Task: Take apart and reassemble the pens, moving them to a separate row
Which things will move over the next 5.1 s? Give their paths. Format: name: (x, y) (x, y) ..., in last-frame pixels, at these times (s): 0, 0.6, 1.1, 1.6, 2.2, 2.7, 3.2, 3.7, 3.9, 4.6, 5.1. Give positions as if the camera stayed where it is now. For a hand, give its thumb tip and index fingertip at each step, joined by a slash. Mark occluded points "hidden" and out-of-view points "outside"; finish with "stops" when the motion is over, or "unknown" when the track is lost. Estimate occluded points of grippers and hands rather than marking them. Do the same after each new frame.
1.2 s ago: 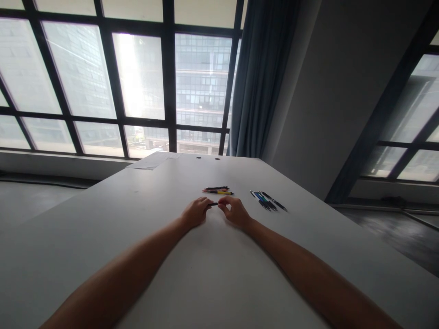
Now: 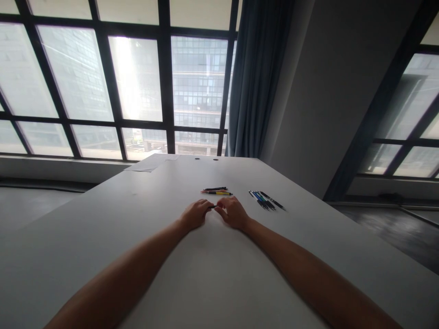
green pen with black grip: (213, 207) (217, 205) (230, 204) (229, 205) (227, 203) (225, 205) (223, 206) (219, 198) (219, 197) (233, 201) (234, 204)
right hand: (216, 205)/(219, 209) (219, 204)/(216, 200) (213, 212)/(224, 213) (212, 215)/(222, 213) (213, 212)/(219, 208) (217, 207)/(216, 204) (217, 202)/(216, 199) (231, 188)/(215, 198) (233, 186)/(214, 198) (221, 203)/(221, 204) (220, 202)/(220, 202)

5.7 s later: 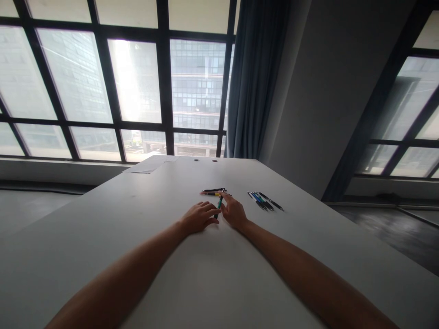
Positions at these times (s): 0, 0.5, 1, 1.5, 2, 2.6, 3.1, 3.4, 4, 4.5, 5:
green pen with black grip: (219, 207) (237, 182) (272, 197) (266, 198) stops
yellow pen with black grip: (217, 194) (217, 194) (217, 194) (217, 194) (217, 194) (218, 199) (217, 205) (217, 201) (211, 201) stops
left hand: (219, 221)/(223, 213) (211, 209)/(220, 199) (210, 210)/(214, 208) (211, 210)/(213, 212) (211, 210)/(212, 213) (211, 211)/(211, 215) (212, 209)/(214, 199) (209, 207)/(209, 205) (202, 201)/(203, 201) (205, 198)/(205, 196) (196, 195)/(198, 191)
right hand: (221, 203)/(219, 192) (242, 188)/(242, 186) (277, 204)/(279, 202) (269, 203)/(269, 203) (241, 197)/(239, 192) (225, 201)/(223, 202) (213, 205)/(216, 203) (216, 202)/(217, 203) (221, 198)/(225, 210) (222, 201)/(220, 204) (220, 207)/(220, 206)

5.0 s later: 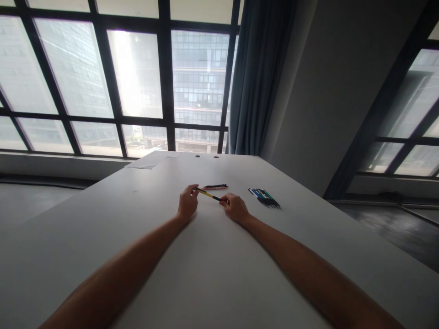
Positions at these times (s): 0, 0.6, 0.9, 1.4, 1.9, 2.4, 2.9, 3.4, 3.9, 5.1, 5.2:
yellow pen with black grip: (211, 196) (210, 194) (206, 198) (206, 201) (206, 202) (206, 204) (206, 203) (203, 202) stops
left hand: (197, 191)/(199, 187) (196, 191)/(197, 191) (214, 205)/(217, 199) (213, 205)/(213, 203) (212, 205)/(212, 205) (211, 206)/(213, 207) (212, 206)/(213, 204) (206, 207)/(213, 205) stops
right hand: (221, 202)/(221, 201) (224, 196)/(223, 201) (220, 196)/(221, 206) (216, 198)/(219, 210) (215, 200)/(218, 211) (214, 204)/(216, 209) (215, 204)/(217, 208) (217, 205)/(218, 212) (214, 204)/(214, 203) stops

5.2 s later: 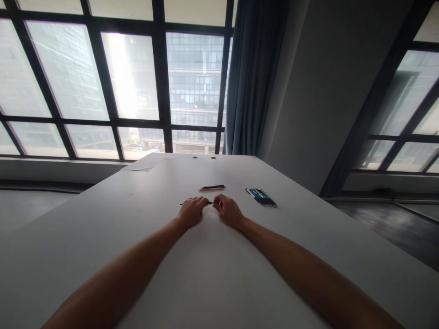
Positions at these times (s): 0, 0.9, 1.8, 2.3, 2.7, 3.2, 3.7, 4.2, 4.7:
right hand: (214, 204)/(214, 204) (213, 206)/(211, 204) (214, 206)/(212, 206) (214, 206)/(213, 206) (214, 204)/(213, 204) (214, 206)/(212, 205) (234, 200)/(234, 201) (226, 200)/(224, 195) (216, 203)/(216, 204)

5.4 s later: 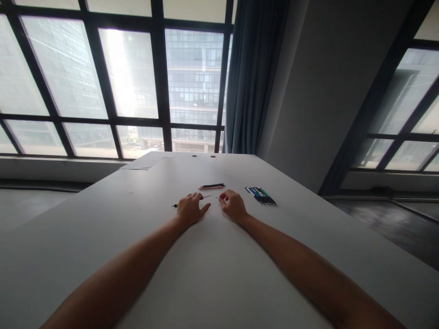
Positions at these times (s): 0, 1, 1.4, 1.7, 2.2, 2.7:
right hand: (221, 199)/(221, 199) (214, 203)/(213, 203) (215, 202)/(215, 202) (227, 190)/(226, 192) (227, 199)/(228, 200) (227, 192)/(225, 192)

